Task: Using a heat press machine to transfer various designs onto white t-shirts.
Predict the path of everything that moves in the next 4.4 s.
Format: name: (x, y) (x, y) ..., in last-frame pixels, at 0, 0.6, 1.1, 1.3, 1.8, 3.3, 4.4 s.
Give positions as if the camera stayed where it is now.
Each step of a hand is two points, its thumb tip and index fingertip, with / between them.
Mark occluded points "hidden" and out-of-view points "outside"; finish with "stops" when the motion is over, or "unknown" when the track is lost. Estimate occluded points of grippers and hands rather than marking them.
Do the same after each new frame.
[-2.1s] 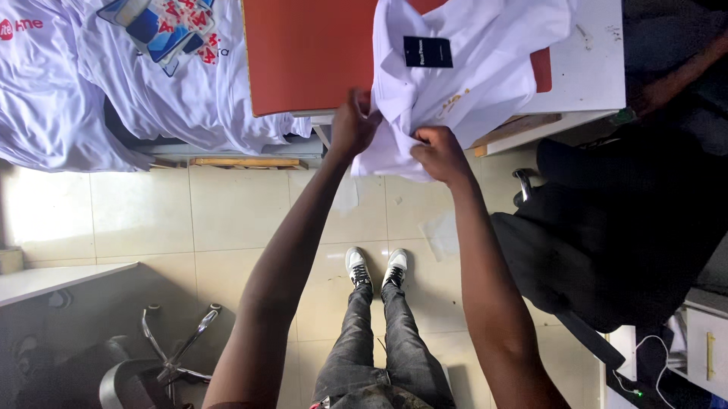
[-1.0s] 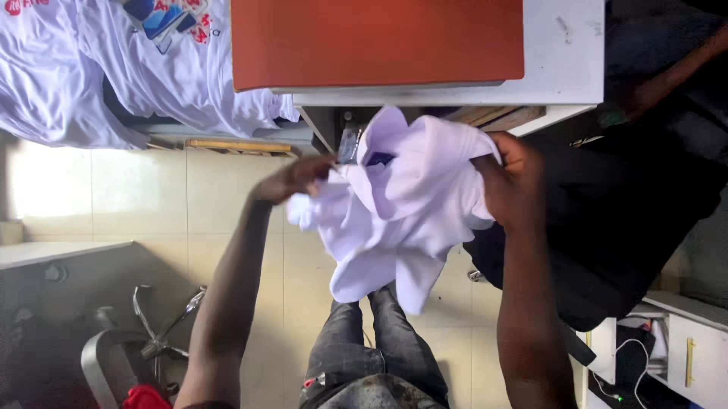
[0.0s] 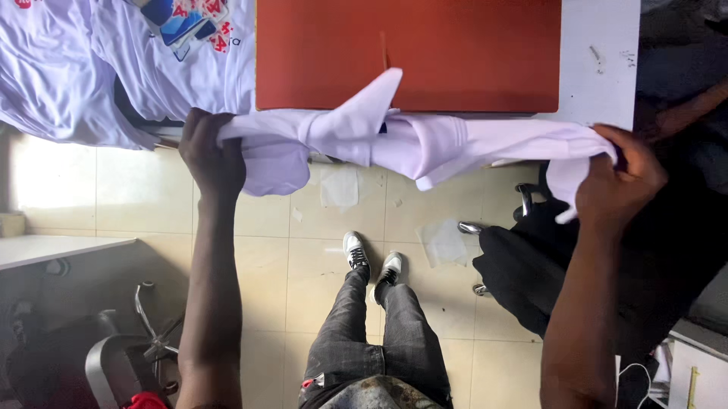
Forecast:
white polo shirt with red itel Home logo: (404, 142) (405, 109) (399, 96) (402, 99) (420, 155) (422, 155) (406, 86)
left hand: (224, 137)/(231, 120) (277, 50)/(260, 39) (271, 85)/(246, 92) (278, 95)/(251, 64) (278, 153)/(279, 142) (262, 136)/(239, 124) (281, 130)/(253, 127)
right hand: (597, 157)/(591, 129) (552, 70)/(556, 71) (549, 103)/(554, 107) (548, 111)/(553, 101) (567, 159)/(556, 136) (596, 133)/(616, 108) (508, 147)/(516, 156)

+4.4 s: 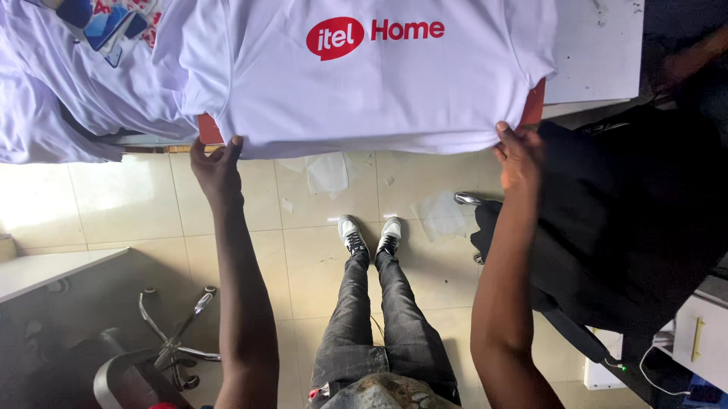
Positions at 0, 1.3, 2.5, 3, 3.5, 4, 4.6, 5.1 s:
white polo shirt with red itel Home logo: (373, 68) (369, 60) (372, 52) (368, 57) (369, 39) (384, 131) stops
left hand: (238, 137)/(208, 136) (226, 115)/(229, 121) (272, 134)/(248, 96) (263, 122)/(248, 106) (302, 134)/(288, 108) unknown
right hand: (497, 125)/(507, 133) (514, 89)/(514, 110) (507, 69)/(532, 41) (510, 71)/(536, 42) (473, 93)/(478, 71) unknown

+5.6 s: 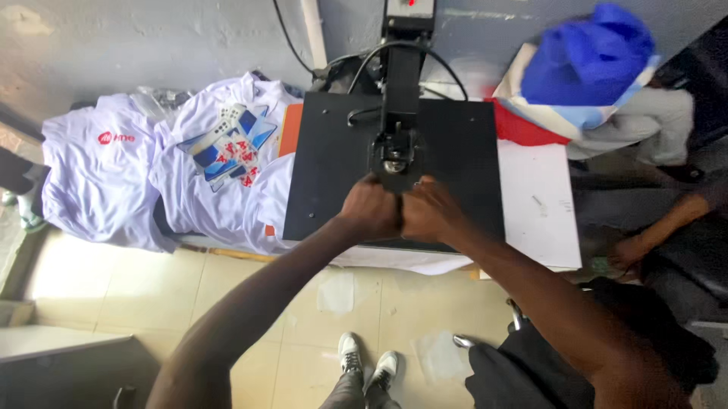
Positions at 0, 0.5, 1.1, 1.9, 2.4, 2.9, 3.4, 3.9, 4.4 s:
black heat press lid with handle: (392, 170) (392, 172) (395, 176) (396, 174) (399, 164) (398, 150) (400, 135) (407, 128) (416, 151)
left hand: (395, 215)/(386, 215) (390, 225)/(387, 220) (396, 151)/(375, 171) (400, 138)/(385, 162) (393, 130)/(391, 127) outside outside outside (396, 188)/(406, 170)
right hand: (388, 224)/(406, 220) (395, 231)/(398, 228) (400, 149)/(409, 174) (396, 138)/(402, 168) (386, 161)/(411, 163) outside outside outside (398, 202)/(393, 189)

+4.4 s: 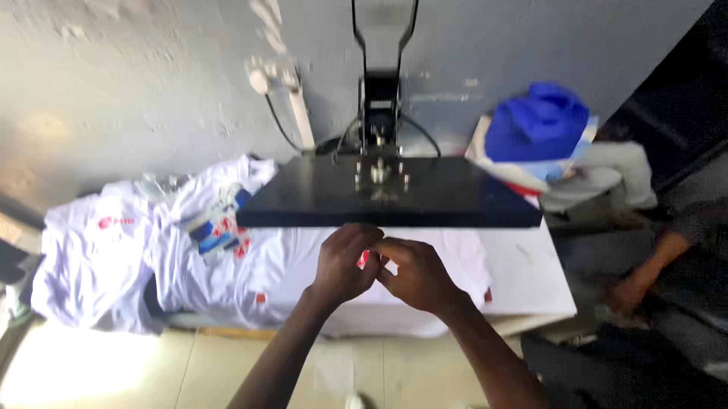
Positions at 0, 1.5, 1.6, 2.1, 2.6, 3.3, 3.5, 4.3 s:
white polo shirt with red itel Home logo: (381, 290) (335, 348) (292, 363) (98, 381) (25, 316) (11, 222) (61, 218) (103, 235)
left hand: (375, 248)/(383, 230) (264, 354)/(264, 352) (224, 364)/(225, 366) (26, 385)/(32, 388) outside outside unknown
right hand: (380, 262)/(374, 249) (413, 360)/(409, 359) (379, 372)/(377, 376) (198, 336)/(198, 332) (119, 287)/(117, 291) (97, 209)/(105, 218) (116, 197)/(129, 188) (133, 241)/(144, 224)

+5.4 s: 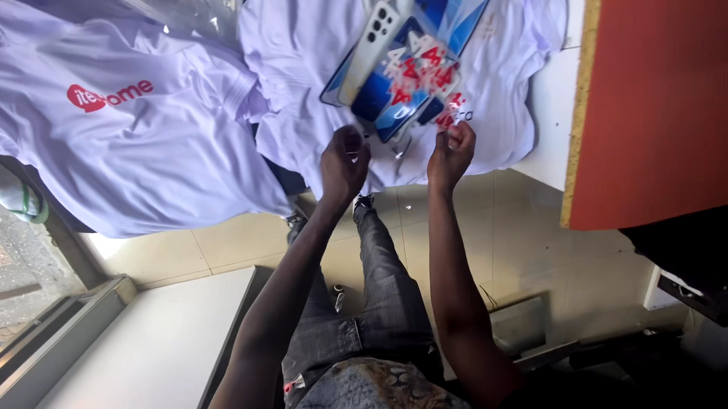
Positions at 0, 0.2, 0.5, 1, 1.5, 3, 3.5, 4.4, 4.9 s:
stack of phone-picture transfer sheets: (404, 68) (404, 68) (404, 68) (404, 68) (404, 68) (404, 68) (397, 96) (402, 75) (403, 72)
small red number transfer: (455, 105) (451, 106) (447, 116) (438, 104) (460, 106) (438, 108) (438, 100) hidden hidden
left hand: (370, 143)/(356, 124) (373, 138)/(356, 126) (371, 133)/(358, 126) (370, 133)/(360, 126) (374, 124)/(359, 130) (360, 128)/(357, 134) (371, 119)/(364, 120) (379, 105)/(379, 109) (383, 102)/(379, 109)
right hand: (440, 127)/(456, 118) (447, 118)/(459, 114) (432, 125)/(445, 124) (437, 109)/(451, 108) (464, 110)/(469, 107) (447, 111)/(449, 109) (449, 107)/(458, 118) (441, 79)/(447, 66) (453, 83)/(446, 72)

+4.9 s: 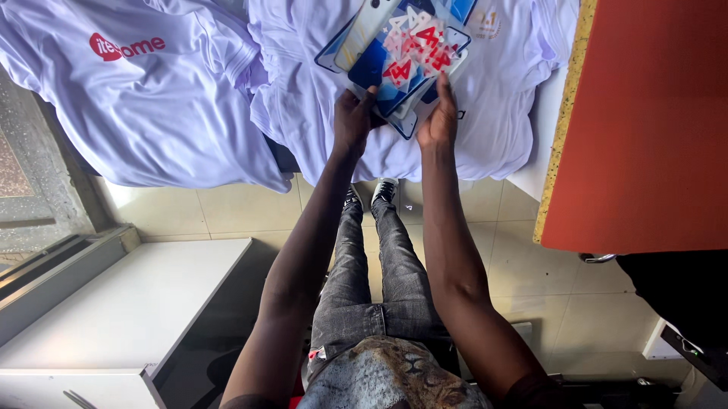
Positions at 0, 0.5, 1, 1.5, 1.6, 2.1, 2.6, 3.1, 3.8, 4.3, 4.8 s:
stack of phone-picture transfer sheets: (398, 57) (415, 61) (424, 65) (425, 66) (429, 65) (433, 59) (422, 47) (405, 52) (406, 84) stops
white polo shirt with SUPER 26 Ultra print: (398, 125) (398, 125) (352, 134) (343, 134) (341, 134) (340, 136) (341, 139) (334, 152) (322, 229) (398, 302) (546, 366)
left hand: (374, 84)/(371, 91) (319, 105)/(311, 113) (255, 151)/(254, 159) (335, 87)/(309, 41) (325, 74)/(313, 54) (292, 159)/(297, 153) (355, 153)/(346, 156) (301, 193)/(310, 171) (341, 247)/(333, 244) (362, 268)/(364, 255) (505, 352)/(510, 335)
right hand: (444, 74)/(442, 63) (443, 74)/(463, 58) (451, 79)/(469, 65) (450, 83)/(468, 68) (453, 84)/(473, 67) (458, 82)/(479, 66) (448, 75)/(466, 61) (422, 99)/(416, 123) (354, 209)/(364, 188) (443, 271)/(446, 274) (553, 326)/(559, 316)

